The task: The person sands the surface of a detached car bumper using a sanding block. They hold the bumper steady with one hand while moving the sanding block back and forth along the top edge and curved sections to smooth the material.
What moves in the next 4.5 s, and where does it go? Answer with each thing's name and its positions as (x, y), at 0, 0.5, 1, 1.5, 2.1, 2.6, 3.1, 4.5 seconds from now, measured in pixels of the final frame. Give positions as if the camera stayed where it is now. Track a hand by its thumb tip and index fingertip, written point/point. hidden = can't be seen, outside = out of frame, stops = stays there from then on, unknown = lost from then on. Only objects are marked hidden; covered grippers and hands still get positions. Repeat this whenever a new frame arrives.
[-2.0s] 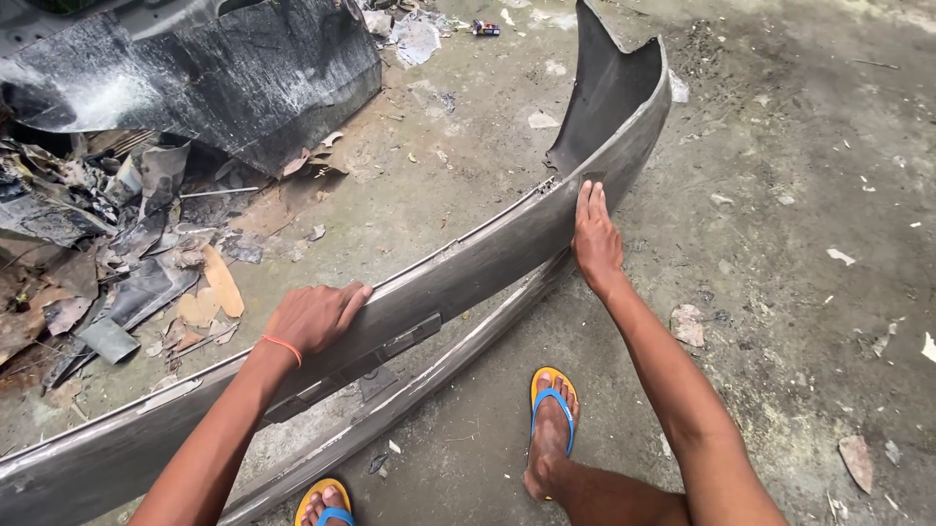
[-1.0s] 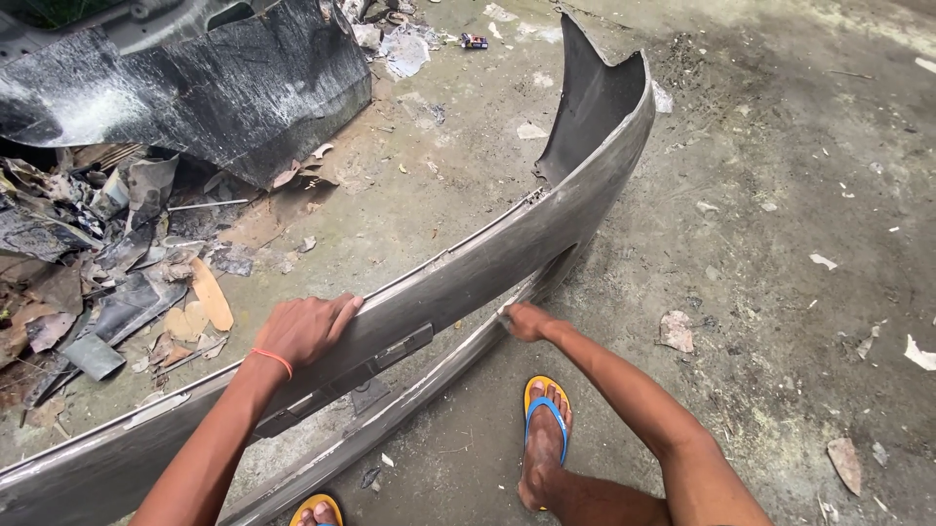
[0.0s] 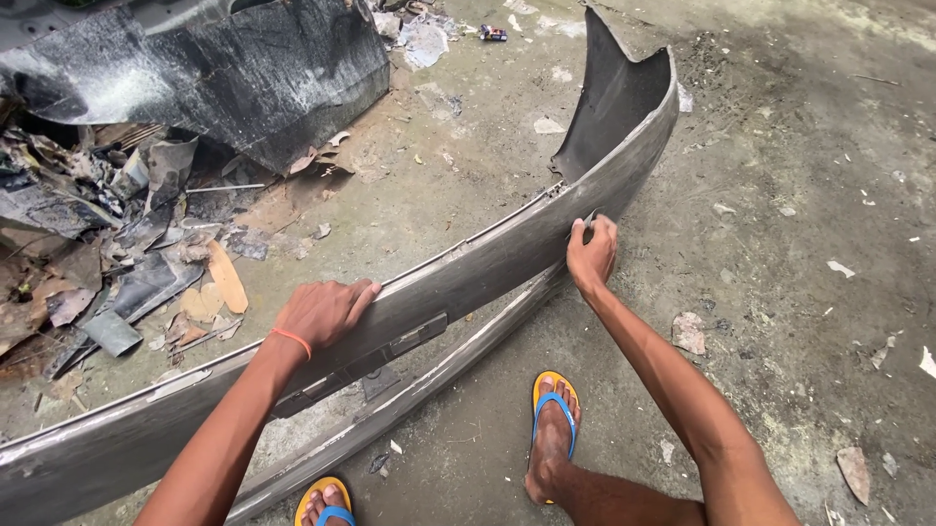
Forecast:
small grey sanding block: (589, 226) (562, 211) (579, 196) (593, 172) (596, 171) (590, 174) (597, 172) (612, 165)
right hand: (576, 225)/(583, 234) (525, 256)/(537, 221) (545, 230)/(557, 197) (565, 190)/(577, 169) (575, 185)/(577, 173) (578, 196)/(580, 174) (589, 206)/(575, 183) (600, 194)/(589, 180)

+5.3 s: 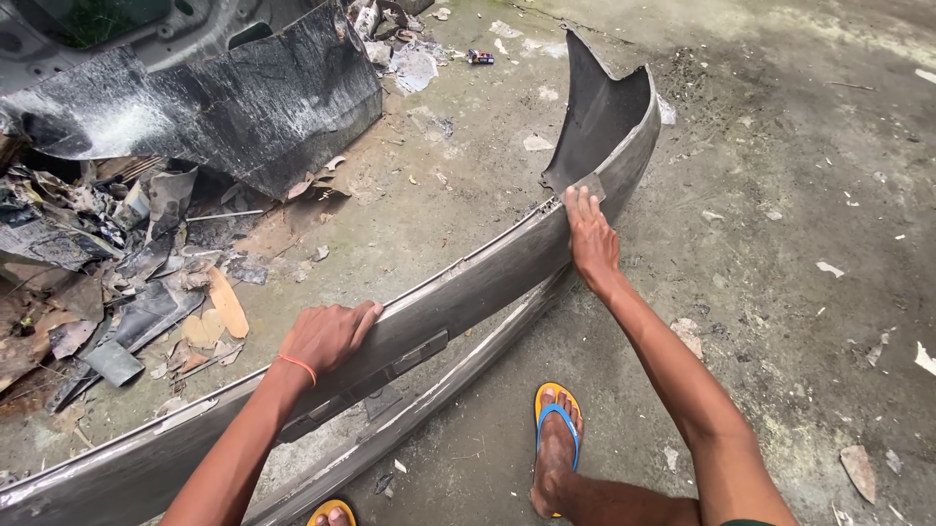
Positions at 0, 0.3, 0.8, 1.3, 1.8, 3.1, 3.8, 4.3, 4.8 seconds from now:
small grey sanding block: (588, 188) (599, 179) (587, 209) (600, 182) (587, 201) (587, 187) (586, 184) (582, 195) (604, 171)
right hand: (584, 227)/(572, 190) (590, 211)/(586, 175) (583, 245)/(575, 207) (593, 211)/(586, 176) (589, 236)/(577, 198) (588, 224)/(570, 189) (582, 222)/(569, 190) (583, 241)/(565, 201) (599, 208)/(588, 171)

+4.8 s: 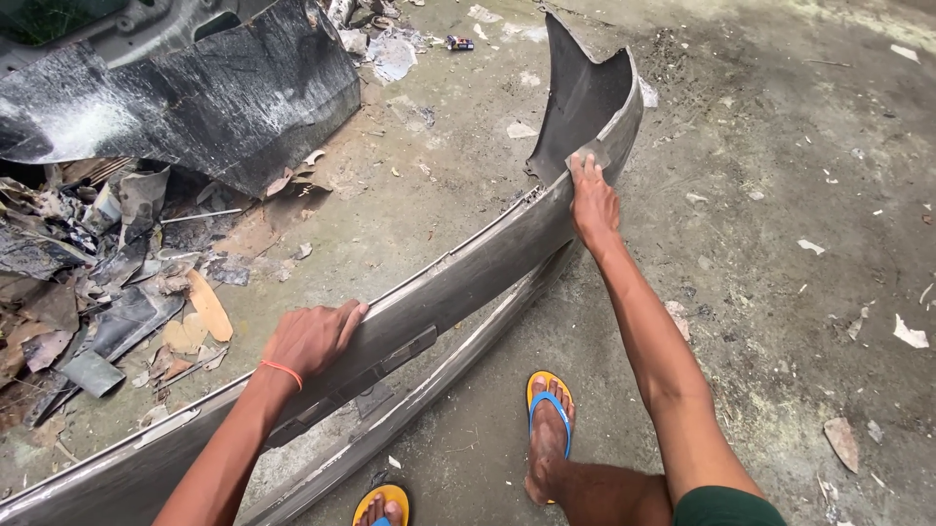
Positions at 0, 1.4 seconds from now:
small grey sanding block: (588, 158) (571, 180)
right hand: (585, 195)/(572, 159) (574, 217)/(555, 179)

